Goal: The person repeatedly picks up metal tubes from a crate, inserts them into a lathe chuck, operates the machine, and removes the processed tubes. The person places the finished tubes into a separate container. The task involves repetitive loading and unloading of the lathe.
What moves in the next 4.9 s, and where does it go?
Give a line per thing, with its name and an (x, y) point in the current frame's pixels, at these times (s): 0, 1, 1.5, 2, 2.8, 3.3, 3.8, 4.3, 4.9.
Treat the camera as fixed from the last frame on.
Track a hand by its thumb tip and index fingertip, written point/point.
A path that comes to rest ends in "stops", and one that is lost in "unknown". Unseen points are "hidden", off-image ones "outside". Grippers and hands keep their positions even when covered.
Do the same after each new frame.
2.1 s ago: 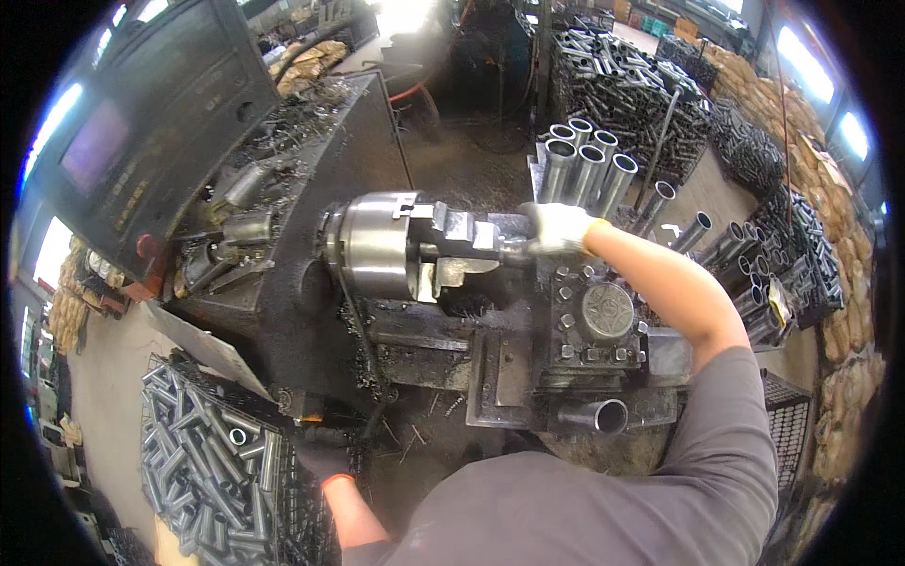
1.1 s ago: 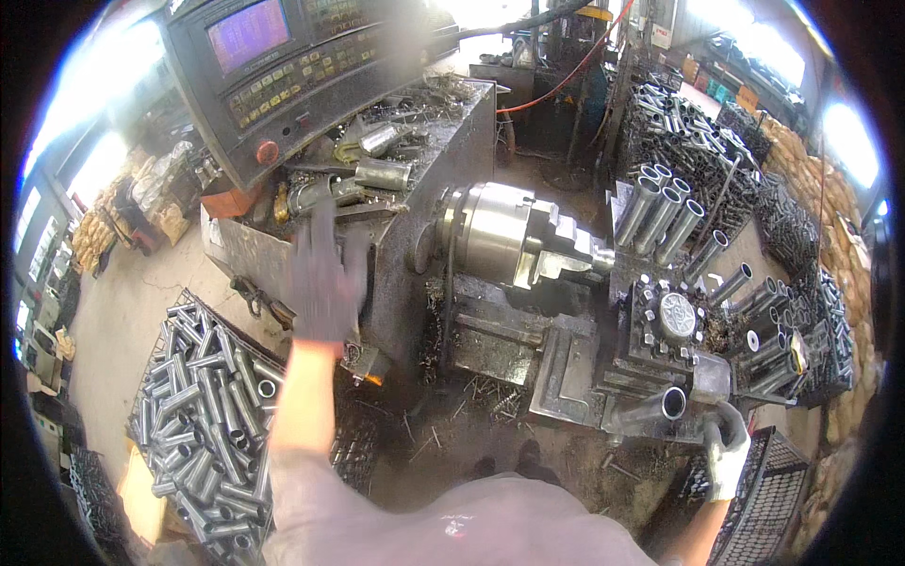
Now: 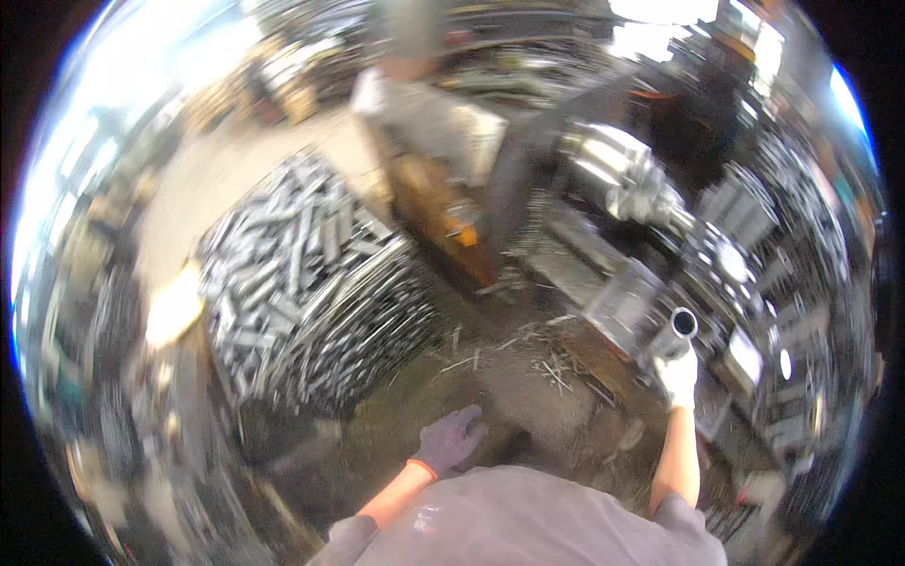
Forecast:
steel tube: (670, 337) (226, 565) stops
steel tube: hidden outside outside outside outside outside outside outside (223, 319)
left hand: (479, 431)/(472, 413) outside outside unknown
right hand: (647, 352)/(660, 341) (260, 565)/(250, 554) (202, 526)/(197, 530) outside outside/(187, 565) outside outside outside (235, 331)/(250, 335)

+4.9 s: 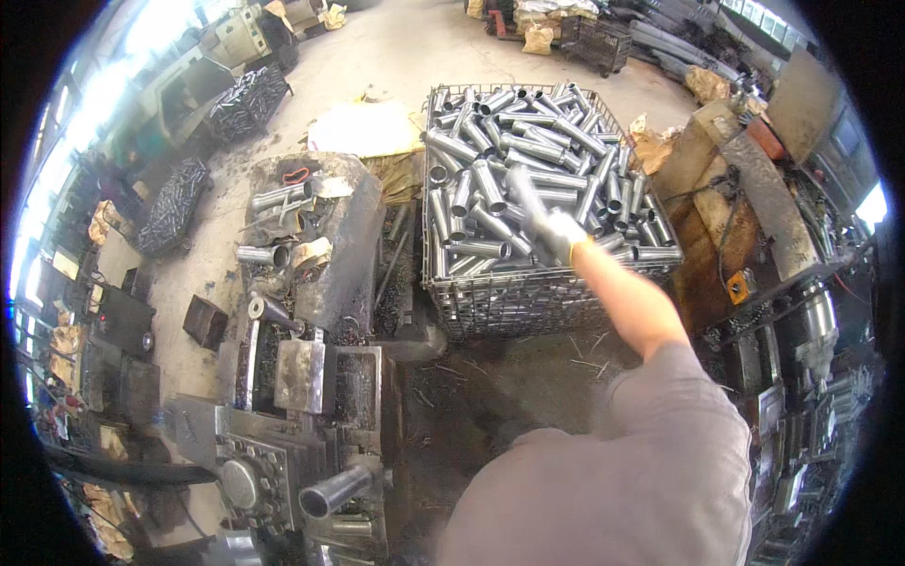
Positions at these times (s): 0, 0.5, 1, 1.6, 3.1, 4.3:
steel tube: (337, 491) (337, 491) (348, 529) outside (226, 518) hidden
split metal sleeve half: hidden hidden (398, 565) outside hidden hidden
split metal sleeve half: (348, 526) (348, 526) (348, 526) outside hidden hidden
left hand: (308, 502)/(320, 484) (310, 515)/(318, 499) outside/(369, 544) outside outside outside
right hand: (526, 216)/(528, 230) (469, 197)/(469, 187) (364, 525)/(336, 513) outside/(309, 549) (235, 498)/(209, 494) outside

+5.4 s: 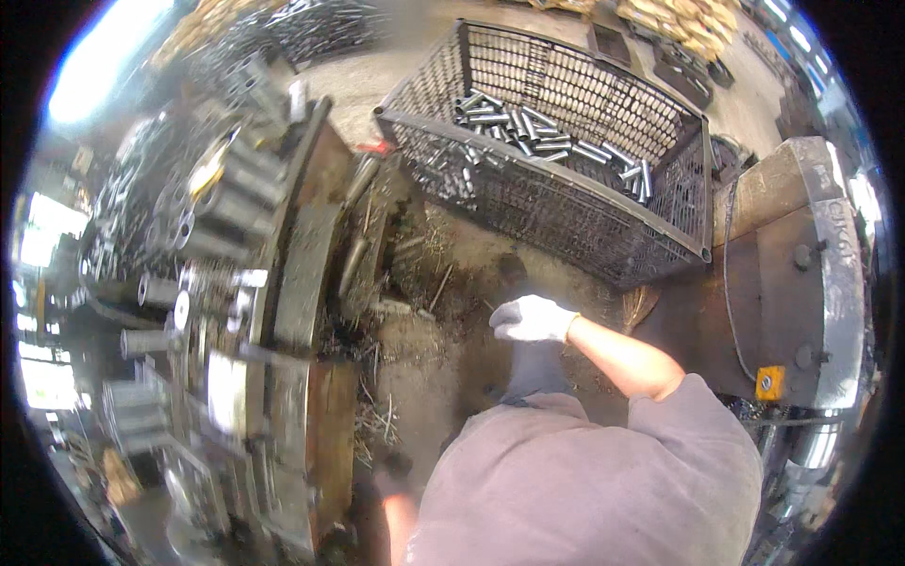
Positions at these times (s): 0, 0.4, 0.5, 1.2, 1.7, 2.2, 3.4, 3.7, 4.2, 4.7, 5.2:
steel tube: hidden hidden hidden hidden hidden hidden (192, 477) (192, 477) (189, 477) (156, 502) (297, 540)
steel tube: hidden (472, 169) (472, 169) (471, 202) (488, 92) (350, 378) (247, 527) stops
steel tube: hidden (463, 177) (463, 177) (468, 213) (486, 102) (383, 355) (256, 496) stops
split metal sleeve half: hidden hidden hidden hidden hidden hidden hidden hidden hidden (160, 481) (321, 526)
split metal sleeve half: hidden hidden hidden hidden hidden hidden hidden hidden hidden (147, 474) (311, 515)
left hand: (377, 438)/(379, 436) (412, 130)/(408, 119) (414, 123)/(412, 116) (416, 125)/(410, 131) (434, 123)/(423, 107) (383, 422)/(339, 410) (220, 540)/(190, 544) (210, 538)/(175, 533) (206, 536)/(181, 547) (196, 536)/(174, 549) (282, 532)/(289, 518)
right hand: (497, 331)/(494, 321) (509, 155)/(506, 154) (496, 169)/(497, 175) (461, 202)/(465, 205) (496, 109)/(501, 103) (388, 301)/(351, 276) (191, 448)/(191, 440) (206, 435)/(215, 435) (206, 472)/(209, 457) (166, 479)/(145, 463) (338, 530)/(344, 507)

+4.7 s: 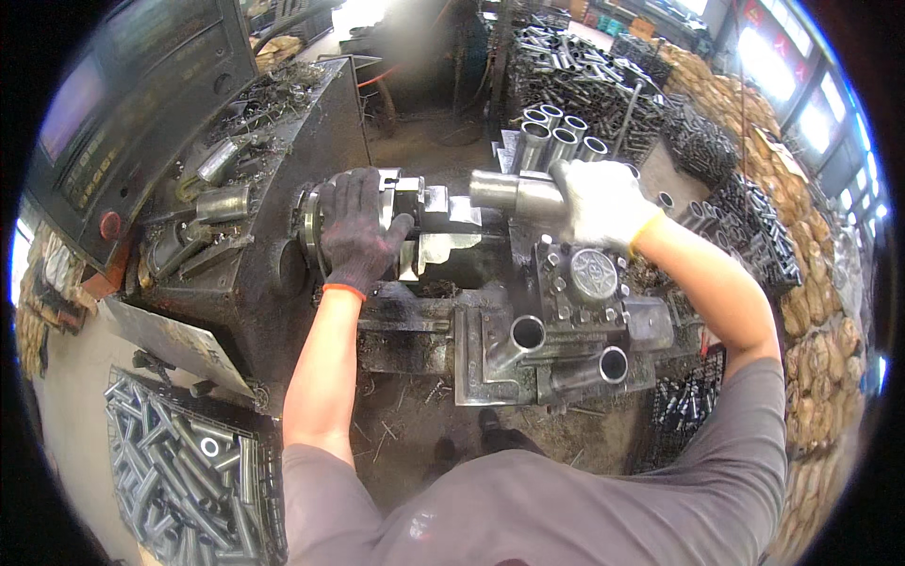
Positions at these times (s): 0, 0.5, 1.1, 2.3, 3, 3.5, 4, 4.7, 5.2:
steel tube: (520, 194) (464, 386) (673, 366) (665, 314) (665, 314) (665, 314) (665, 314) (665, 314) (628, 407)
steel tube: (513, 344) (513, 344) (513, 344) (432, 362) (489, 227) (481, 225) (489, 225) stops
split metal sleeve half: (539, 207) (471, 403) (450, 399) (421, 368) hidden hidden hidden hidden hidden
split metal sleeve half: (539, 184) (482, 390) (484, 382) (456, 353) hidden hidden hidden hidden hidden
left hand: (416, 223)/(378, 170) (462, 364)/(460, 360) (464, 383)/(448, 355) (382, 335)/(426, 319) (315, 417)/(326, 416) (263, 422)/(278, 424) (219, 339)/(183, 319) (441, 451)/(432, 438) (445, 565)/(431, 556)
right hand: (563, 231)/(566, 193) (478, 425)/(485, 416) (631, 382)/(638, 354) (458, 387)/(467, 373) (521, 251)/(507, 220) (504, 253)/(497, 234) (659, 307)/(664, 268) (682, 324)/(707, 288) (584, 385)/(624, 362)

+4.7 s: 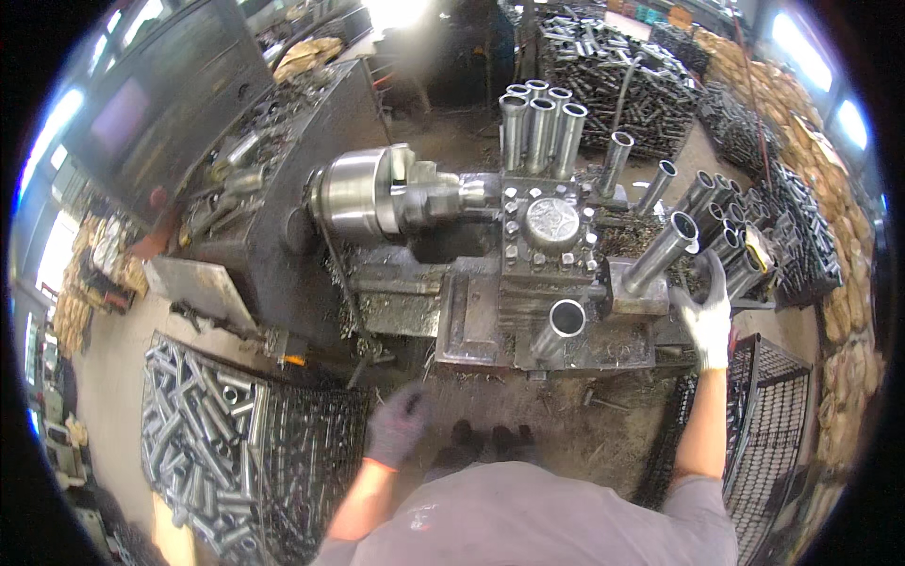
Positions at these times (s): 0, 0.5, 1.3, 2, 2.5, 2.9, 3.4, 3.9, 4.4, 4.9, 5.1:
steel tube: (659, 255) (504, 313) outside outside stops
left hand: (420, 401)/(414, 388) (415, 527)/(407, 516) outside unknown
right hand: (678, 289)/(708, 251) (481, 297)/(477, 251) outside outside outside outside unknown

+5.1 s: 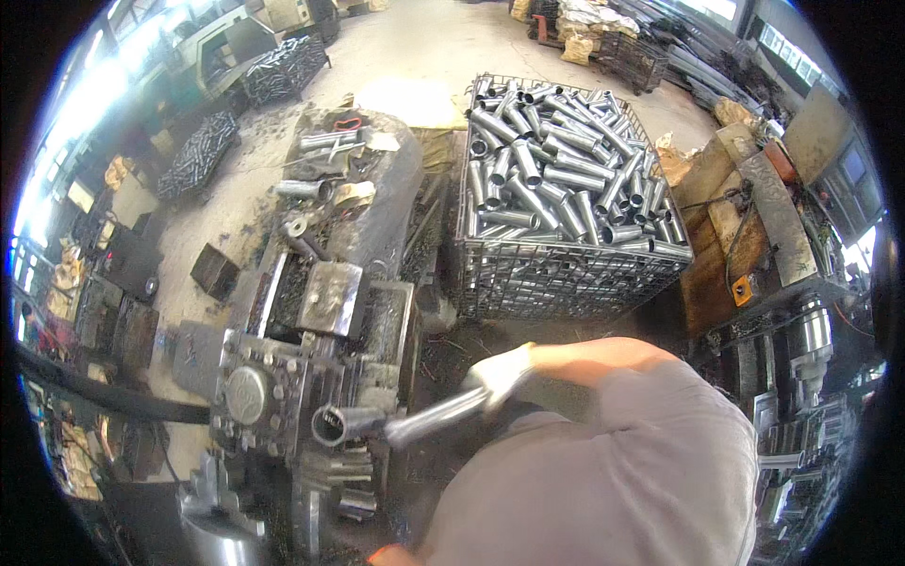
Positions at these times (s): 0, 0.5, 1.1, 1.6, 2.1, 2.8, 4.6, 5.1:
steel tube: (348, 423) (348, 423) (343, 423) (363, 529) (253, 525) (228, 449) (228, 511) hidden
steel tube: (438, 415) (572, 105) hidden hidden hidden hidden hidden hidden
split metal sleeve half: (356, 504) (360, 510) (367, 520) (380, 535) (247, 533) hidden hidden hidden
split metal sleeve half: (344, 464) (344, 464) (344, 464) (331, 460) (241, 511) hidden hidden hidden
left hand: (323, 509)/(324, 490) (298, 473)/(300, 464) (321, 507)/(323, 489) (322, 538)/(334, 510) (248, 560)/(226, 533) outside (522, 549)/(519, 552) (698, 305)/(699, 293)
right hand: (481, 417)/(481, 400) (557, 119)/(557, 125) (389, 417)/(341, 377) (373, 471)/(349, 465) (273, 548)/(254, 513) (244, 441)/(229, 427) (440, 565)/outside (699, 523)/(701, 525)

